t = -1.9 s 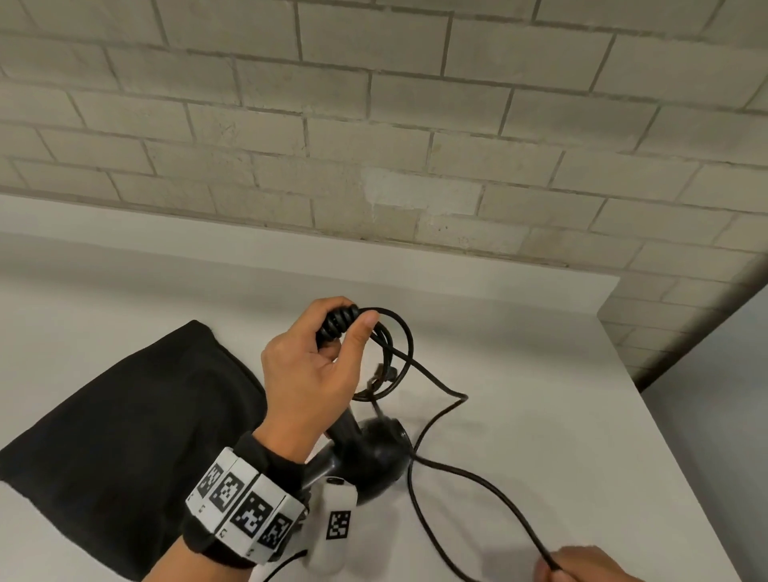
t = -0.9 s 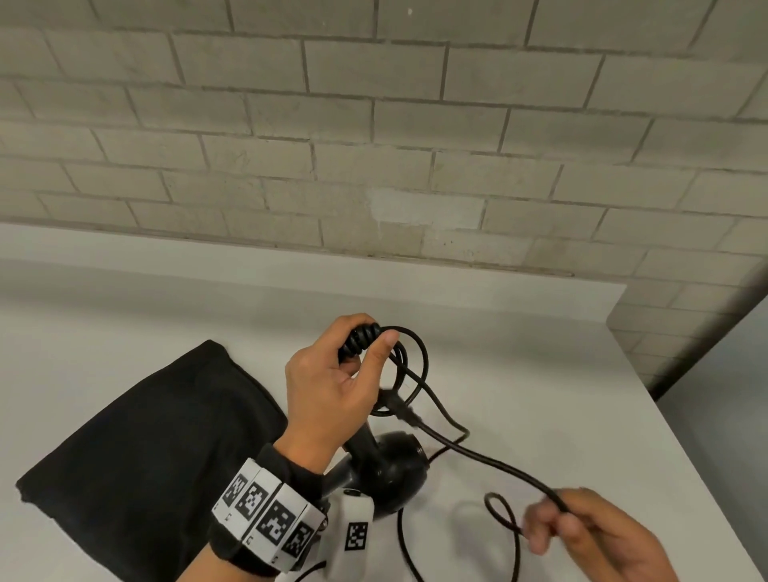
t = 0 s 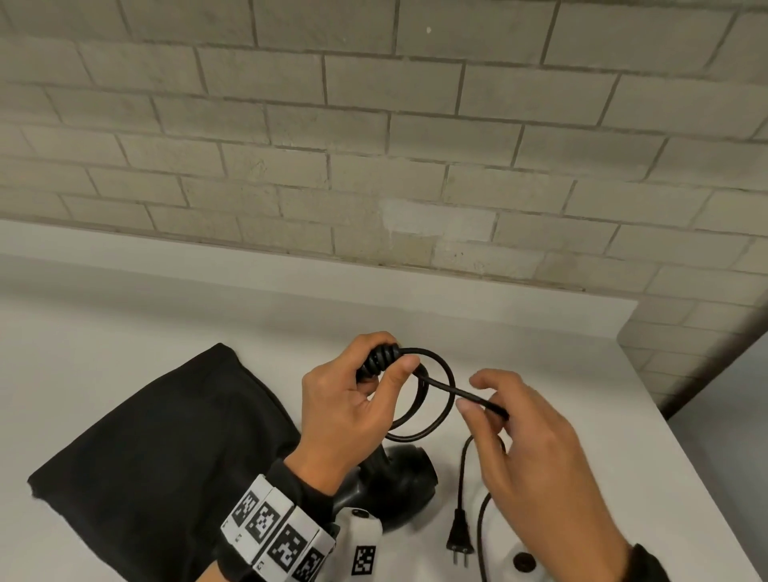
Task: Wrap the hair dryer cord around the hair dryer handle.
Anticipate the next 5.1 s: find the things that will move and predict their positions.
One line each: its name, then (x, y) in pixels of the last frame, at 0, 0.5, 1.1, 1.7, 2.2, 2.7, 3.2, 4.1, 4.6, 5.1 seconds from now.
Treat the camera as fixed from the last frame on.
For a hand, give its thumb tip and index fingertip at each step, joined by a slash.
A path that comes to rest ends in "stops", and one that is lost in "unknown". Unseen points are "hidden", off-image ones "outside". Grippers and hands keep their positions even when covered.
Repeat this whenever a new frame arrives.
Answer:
black hair dryer with cord: (391, 482) (394, 498) (396, 504) (391, 499) (400, 493) (397, 489) (397, 481) stops
left hand: (410, 353)/(400, 345) (452, 406)/(427, 374) (430, 385)/(425, 377) (433, 389)/(427, 360) (433, 378)/(429, 372) (413, 361)/(402, 350) (408, 346)/(396, 341) stops
right hand: (460, 404)/(464, 388) (442, 354)/(436, 354) (451, 394)/(417, 380) (430, 398)/(429, 416) (433, 385)/(425, 389) (412, 395)/(419, 400) (432, 426)/(422, 430) (545, 519)/(561, 537) (598, 512)/(608, 544) (577, 513)/(603, 523)

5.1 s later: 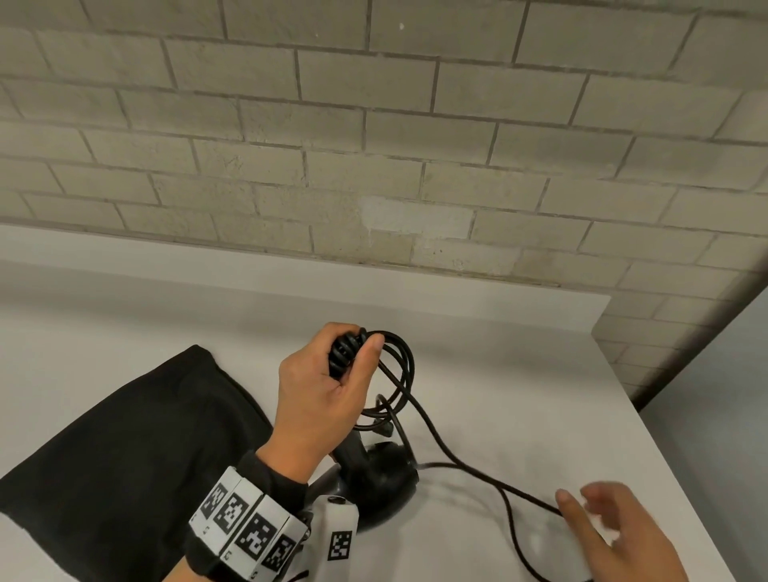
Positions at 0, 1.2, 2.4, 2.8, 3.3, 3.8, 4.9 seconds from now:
black hair dryer with cord: (371, 480) (366, 478) (367, 489) (370, 494) (367, 508) (371, 502) (363, 490)
left hand: (375, 339)/(368, 341) (373, 329)/(364, 331) (367, 347)/(369, 355) (385, 355)/(394, 357) (419, 400)/(396, 408) (391, 382)/(382, 397) (376, 351)/(374, 358)
right hand: (548, 504)/(574, 513) (568, 477)/(531, 472) (424, 425)/(425, 404) (430, 390)/(419, 386) (407, 335)/(391, 345) (421, 382)/(391, 374) (388, 391)/(387, 427)

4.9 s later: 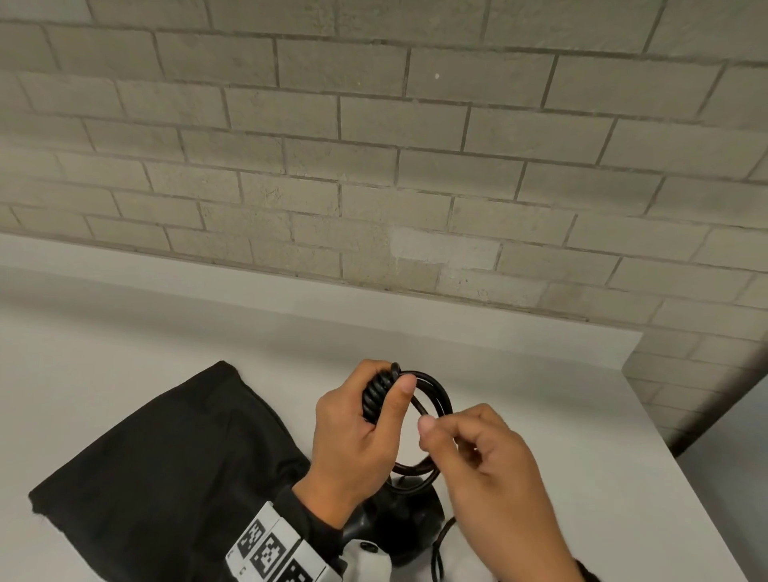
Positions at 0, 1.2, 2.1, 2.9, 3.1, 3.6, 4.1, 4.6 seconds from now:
left hand: (411, 379)/(408, 386) (429, 383)/(422, 383) (394, 363)/(394, 359) (397, 368)/(395, 361) (387, 362)/(385, 356) (394, 369)/(393, 367) (397, 368)/(394, 367) (429, 405)/(410, 402)
right hand: (420, 419)/(418, 455) outside/(543, 564) (577, 581)/(617, 548) (457, 552)/(462, 562) unknown

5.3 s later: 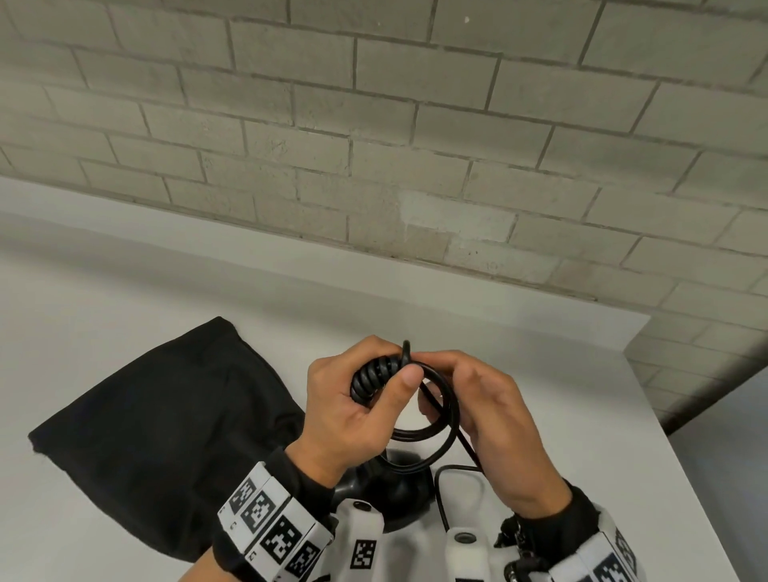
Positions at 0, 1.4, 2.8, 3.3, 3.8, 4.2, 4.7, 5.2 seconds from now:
black hair dryer with cord: (389, 491) (392, 485) (393, 476) (393, 476) (397, 479) (391, 475) (400, 482) (400, 492)
left hand: (414, 357)/(411, 365) (397, 331)/(397, 339) (406, 318)/(405, 333) (408, 320)/(407, 334) (412, 323)/(411, 335) (407, 322)/(408, 329) (421, 335)/(423, 342) (419, 335)/(417, 339)
right hand: (446, 369)/(408, 365) (423, 394)/(408, 428) (568, 555)/(538, 516) outside (475, 466)/(471, 447) (512, 507)/(498, 524) (499, 493)/(510, 461) (475, 382)/(473, 381)

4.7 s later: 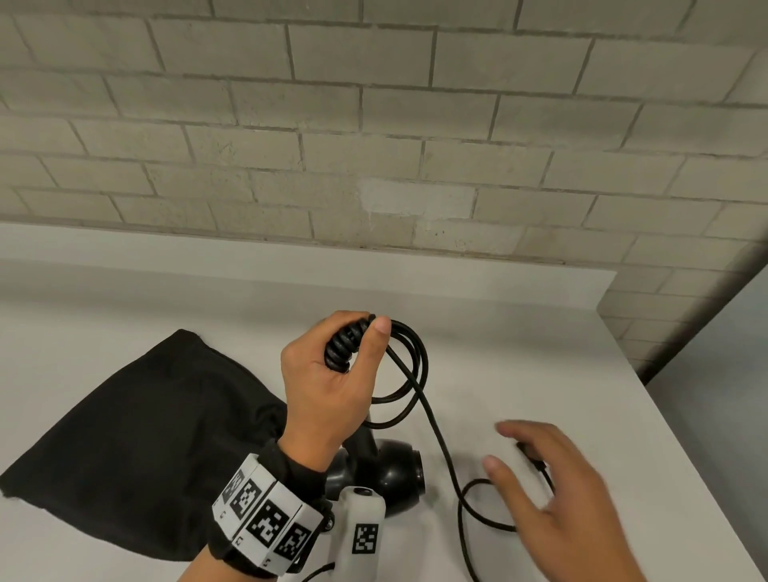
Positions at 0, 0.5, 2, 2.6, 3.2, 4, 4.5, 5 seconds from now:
black hair dryer with cord: (377, 469) (375, 479) (374, 492) (372, 483) (379, 487) (380, 483) (377, 477) (380, 474)
left hand: (382, 321)/(385, 328) (377, 321)/(379, 325) (411, 335)/(400, 350) (407, 337)/(405, 352) (407, 335)/(406, 340) (394, 324)/(396, 322) (372, 310)/(377, 315) (391, 311)/(397, 315)
right hand: (480, 464)/(488, 431) (436, 360)/(436, 359) (416, 359)/(406, 309) (442, 375)/(439, 308) (429, 345)/(406, 350) (412, 373)/(417, 360) (434, 356)/(433, 401) (486, 363)/(490, 412)

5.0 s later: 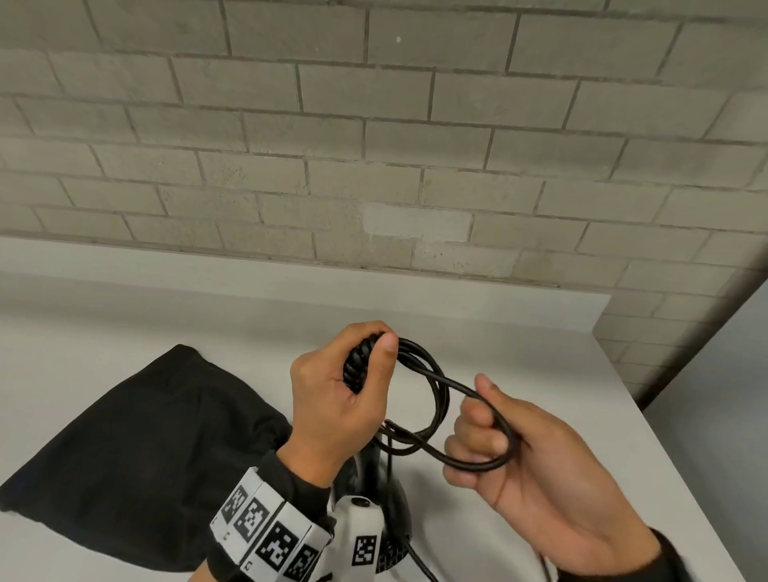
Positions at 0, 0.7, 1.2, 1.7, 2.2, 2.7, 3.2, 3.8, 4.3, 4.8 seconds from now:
black hair dryer with cord: (373, 486) (366, 474) (365, 471) (369, 471) (362, 475) (363, 472) (367, 476) (363, 482) (366, 487) (368, 488)
left hand: (387, 329)/(393, 334) (360, 314)/(369, 325) (362, 308)/(370, 320) (374, 313)/(380, 319) (368, 318)/(373, 323) (364, 318)/(369, 321) (372, 321)/(375, 322) (412, 353)/(392, 334) (428, 373)/(407, 363) (398, 349)/(402, 356)
right hand: (475, 379)/(478, 427) (484, 511)/(487, 499) (575, 512)/(578, 540) (543, 509)/(570, 474) (390, 438)/(394, 450) outside/(573, 560) (429, 450)/(450, 387) (432, 337)/(427, 333) (400, 308)/(398, 317) (413, 327)/(396, 330)

